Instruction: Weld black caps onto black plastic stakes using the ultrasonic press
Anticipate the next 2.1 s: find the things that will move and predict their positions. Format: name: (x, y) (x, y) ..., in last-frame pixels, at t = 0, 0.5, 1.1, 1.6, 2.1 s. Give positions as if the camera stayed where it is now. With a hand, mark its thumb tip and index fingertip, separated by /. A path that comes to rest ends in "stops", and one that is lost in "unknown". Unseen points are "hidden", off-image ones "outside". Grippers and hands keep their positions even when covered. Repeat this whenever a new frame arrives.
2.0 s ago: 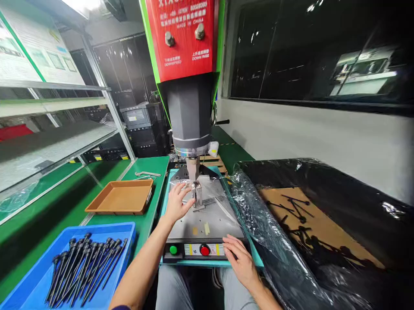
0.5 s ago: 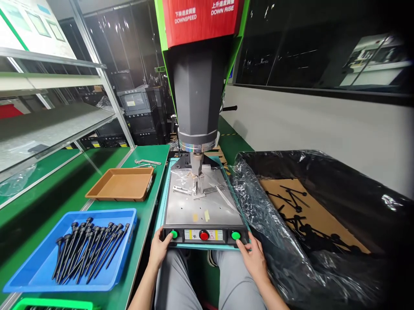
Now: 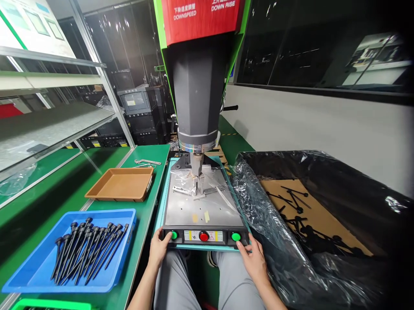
black plastic stake with cap: (197, 183) (197, 183) (197, 183) (198, 178) (205, 209)
clear plastic film sheet: (201, 186) (201, 186) (197, 185) (190, 178) (195, 183)
left hand: (170, 232)/(165, 226) (169, 226)/(164, 222) (186, 190)/(188, 191) (187, 184)/(187, 176) (186, 189)/(183, 182)
right hand: (239, 241)/(247, 233) (240, 241)/(247, 234) (198, 211)/(193, 206) (197, 175)/(197, 170) (199, 209)/(202, 205)

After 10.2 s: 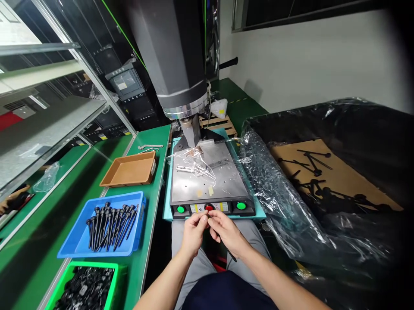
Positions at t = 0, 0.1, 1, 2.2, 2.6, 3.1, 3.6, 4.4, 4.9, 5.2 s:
black plastic stake with cap: (209, 217) (209, 212) (206, 164) (199, 153) (199, 155) (198, 159) stops
clear plastic film sheet: (197, 165) (197, 165) (196, 161) (194, 161) (195, 161) (198, 166) (200, 165) (205, 166) stops
left hand: (208, 218)/(209, 213) (206, 213)/(207, 206) (184, 174)/(184, 174) (183, 170)/(182, 170) (184, 171)/(183, 172) (182, 174)/(181, 174) (183, 176)/(181, 176) (180, 191)/(178, 190) (179, 212)/(172, 207) (180, 210)/(173, 206)
right hand: (209, 218)/(206, 216) (209, 210)/(206, 209) (201, 164)/(201, 158) (195, 150)/(194, 148) (193, 153)/(196, 147) (208, 173)/(209, 166) (215, 196)/(210, 191) (226, 221)/(225, 220) (242, 208)/(247, 208) (242, 207)/(247, 208)

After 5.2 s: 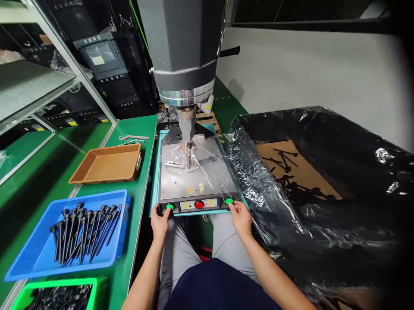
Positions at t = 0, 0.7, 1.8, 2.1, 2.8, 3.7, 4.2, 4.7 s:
black plastic stake with cap: (190, 153) (190, 153) (190, 153) (190, 153) (192, 151) (194, 208) (209, 221) (208, 232)
clear plastic film sheet: (195, 161) (195, 161) (192, 165) (191, 164) (188, 157) (187, 166) stops
left hand: (169, 208)/(160, 204) (165, 209)/(158, 204) (181, 181)/(180, 177) (181, 182)/(181, 177) (183, 178)/(182, 169) (180, 180)/(173, 173) unknown
right hand: (231, 203)/(234, 203) (230, 206)/(231, 207) (210, 186)/(209, 181) (191, 180)/(192, 167) (188, 149)/(187, 144) (189, 207)/(189, 202) (200, 224)/(195, 206) (199, 237)/(201, 227)

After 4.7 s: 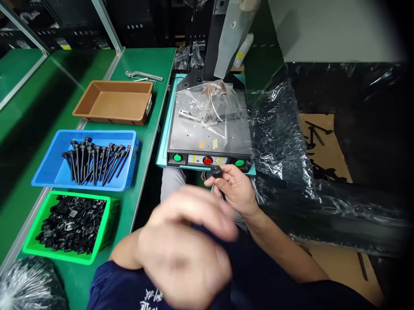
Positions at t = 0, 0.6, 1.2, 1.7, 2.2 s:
black plastic stake with cap: (218, 178) (204, 183) (200, 186) (204, 192) (196, 184)
left hand: (213, 227)/(220, 218) (202, 184)/(200, 174) (198, 192)/(198, 179) (202, 199)/(206, 185) (199, 191)/(200, 188)
right hand: (215, 177)/(214, 172) (208, 187)/(202, 191) (201, 194)/(201, 194) (200, 190)/(198, 187) (196, 192)/(199, 193)

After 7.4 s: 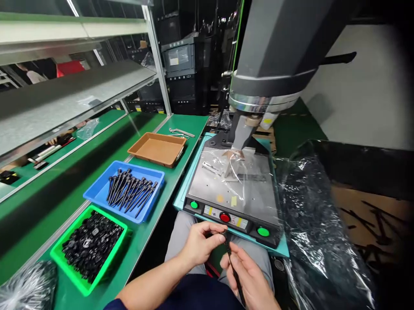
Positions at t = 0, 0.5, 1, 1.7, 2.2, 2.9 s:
black plastic stake with cap: (232, 263) (229, 226) (227, 204) (247, 161) (242, 155) (240, 160)
clear plastic film sheet: (233, 172) (233, 172) (232, 169) (231, 163) stops
left hand: (228, 238)/(226, 232) (226, 207)/(224, 204) unknown

